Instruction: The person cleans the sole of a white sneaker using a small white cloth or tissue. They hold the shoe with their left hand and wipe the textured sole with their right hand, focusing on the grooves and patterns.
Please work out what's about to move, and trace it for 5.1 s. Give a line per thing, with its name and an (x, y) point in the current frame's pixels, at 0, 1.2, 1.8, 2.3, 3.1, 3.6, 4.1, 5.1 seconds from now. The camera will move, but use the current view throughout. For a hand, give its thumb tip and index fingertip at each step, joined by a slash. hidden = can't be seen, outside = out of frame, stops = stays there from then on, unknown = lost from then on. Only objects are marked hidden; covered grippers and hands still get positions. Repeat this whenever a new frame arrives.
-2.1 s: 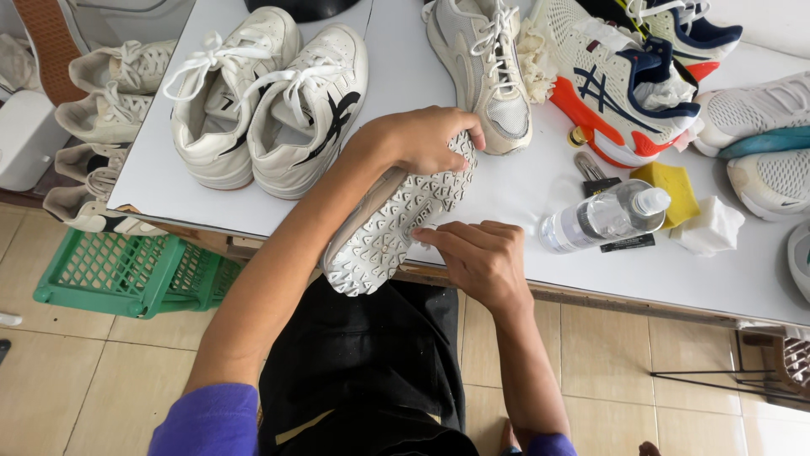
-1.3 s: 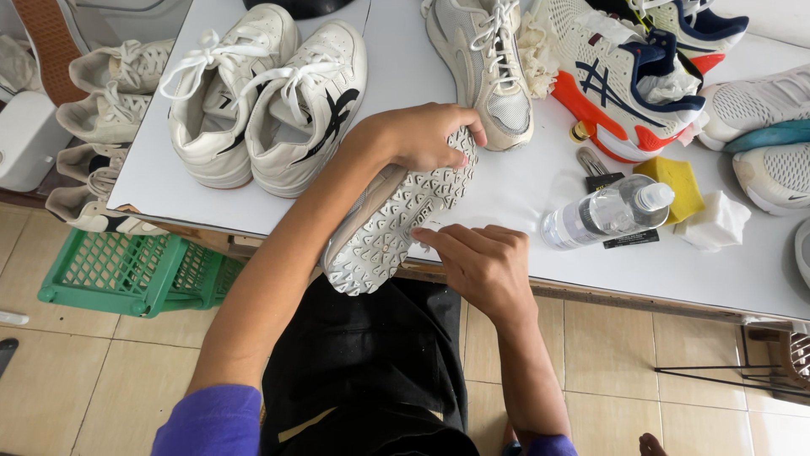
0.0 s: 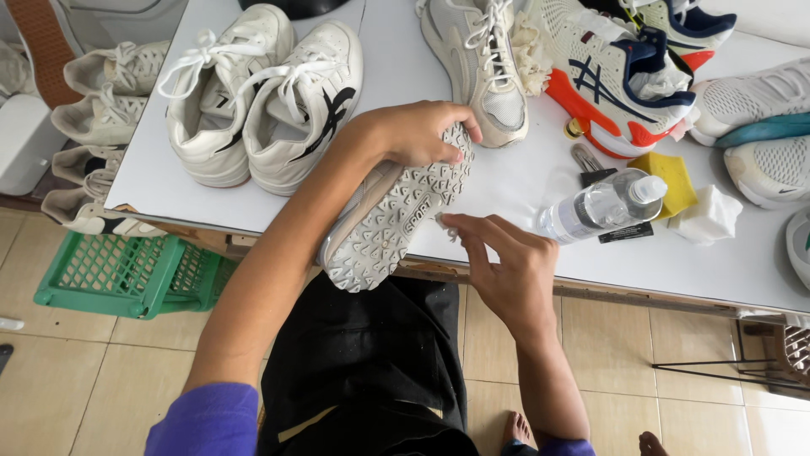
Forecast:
thin pick with small white tissue wad: (447, 225) (422, 232) (440, 222) (424, 229) (436, 227) (427, 226) stops
right hand: (461, 224)/(443, 221) (437, 232)/(419, 228) (458, 226)/(438, 218) (441, 230)/(420, 224) (448, 228)/(431, 222) (443, 223)/(424, 220) (442, 222)/(426, 223) (442, 230)/(432, 223)

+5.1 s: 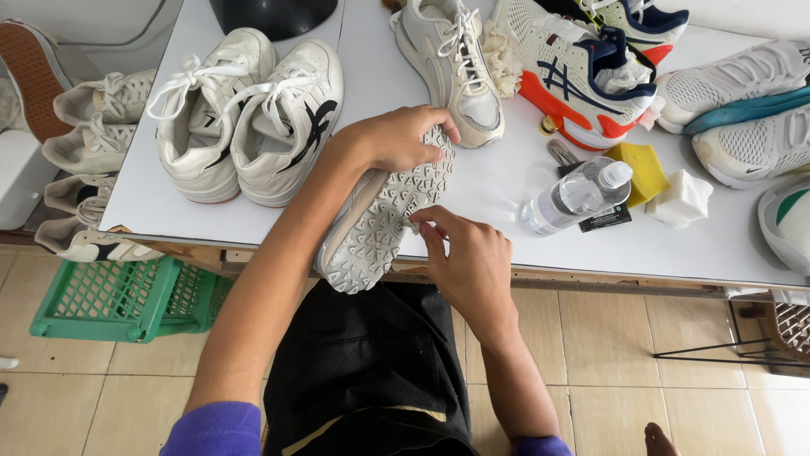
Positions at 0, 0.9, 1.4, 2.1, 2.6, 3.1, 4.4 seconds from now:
thin pick with small white tissue wad: (413, 225) (415, 227) (416, 224) (412, 225) (448, 207) (413, 228) (449, 228)
right hand: (426, 230)/(416, 224) (424, 227)/(414, 223) (428, 220)/(415, 217) (426, 230)/(418, 226) (457, 207)/(442, 199) (427, 224)/(410, 223) (469, 236)/(460, 233)

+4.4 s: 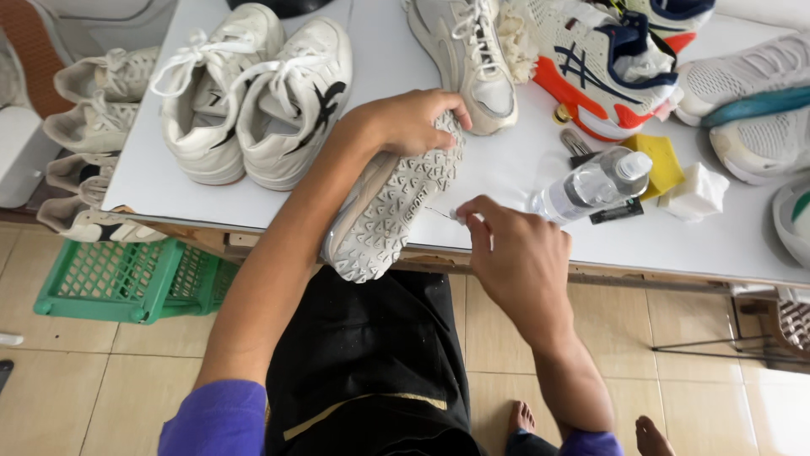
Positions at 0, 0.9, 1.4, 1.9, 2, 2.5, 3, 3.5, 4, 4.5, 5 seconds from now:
thin pick with small white tissue wad: (457, 215) (419, 213) (433, 206) (427, 205) (424, 208) (423, 208) (453, 198) (426, 210) (511, 256) (510, 200) (490, 141)
left hand: (447, 145)/(467, 137) (447, 146)/(467, 139) (447, 148)/(467, 141) (446, 140)/(466, 135) (444, 139)/(465, 133) (446, 138)/(464, 133) (446, 147)/(469, 139) (449, 137)/(466, 132) (446, 145)/(463, 129) (487, 143)/(491, 136) (490, 151)/(486, 133)
right hand: (478, 225)/(468, 221) (439, 213)/(425, 214) (452, 211)/(436, 205) (441, 203)/(427, 202) (439, 206)/(421, 203) (439, 205)/(424, 207) (467, 204)/(453, 194) (444, 213)/(430, 211) (511, 264)/(517, 250) (507, 208)/(509, 196) (501, 150)/(499, 138)

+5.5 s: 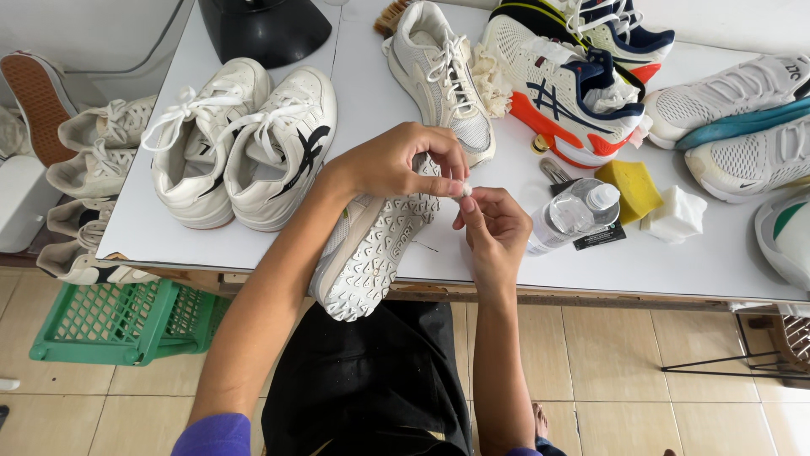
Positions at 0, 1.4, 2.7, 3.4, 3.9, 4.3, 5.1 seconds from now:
thin pick with small white tissue wad: (464, 191) (469, 185) (470, 188) (469, 193) (454, 195) (425, 249) (428, 231)
left hand: (467, 197)/(461, 188) (459, 185)/(467, 176) (454, 183)/(465, 179) (457, 196)/(458, 182) (458, 205)/(463, 192) (453, 183)/(452, 171) (423, 198)/(448, 183)
right hand: (466, 197)/(463, 194) (468, 195)/(468, 190) (472, 198)/(471, 193) (468, 202)/(472, 203) (450, 194)/(458, 190) (427, 245)/(421, 244) (438, 233)/(426, 232)

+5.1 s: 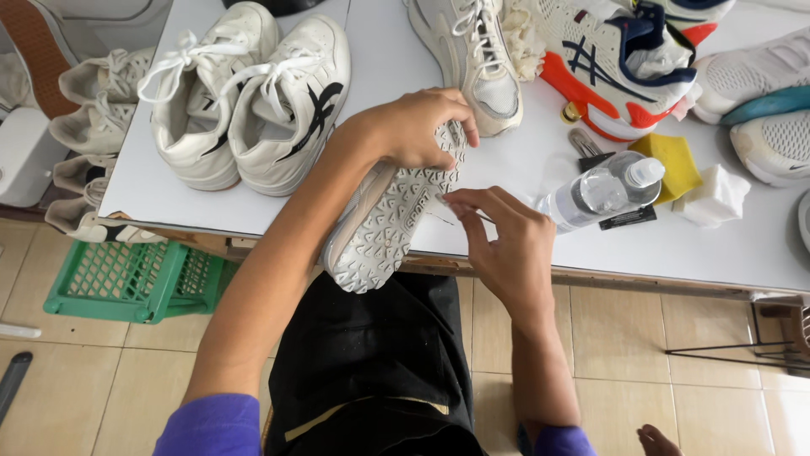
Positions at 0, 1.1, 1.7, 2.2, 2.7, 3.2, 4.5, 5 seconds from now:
thin pick with small white tissue wad: (447, 200) (456, 202) (430, 215) (427, 214) (444, 205) (430, 214) (426, 212) (444, 208)
right hand: (458, 203)/(446, 201) (476, 208)/(460, 202) (441, 219)/(431, 216) (442, 214)/(429, 213) (460, 210)/(447, 200) (450, 220)/(434, 214) (439, 215)/(429, 210) (462, 212)/(447, 204)

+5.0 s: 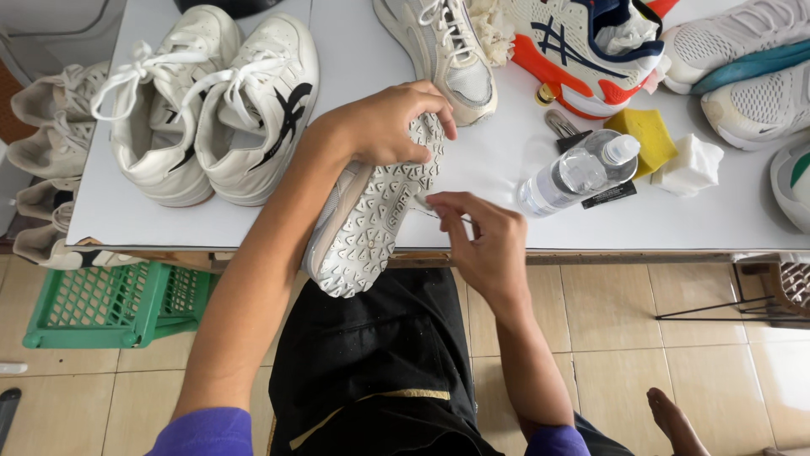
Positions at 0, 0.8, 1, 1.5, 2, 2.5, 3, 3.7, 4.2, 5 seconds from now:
thin pick with small white tissue wad: (427, 203) (408, 211) (411, 211) (413, 213) (409, 212) (402, 204) (416, 206) (420, 207) (412, 210) (407, 205)
right hand: (445, 205)/(429, 198) (426, 215)/(413, 208) (428, 215)/(414, 211) (428, 219)/(417, 219) (432, 213)/(411, 213) (424, 208)/(404, 206) (436, 208)/(421, 207) (441, 208)/(422, 207) (430, 209)/(413, 210) (428, 208)/(408, 207)

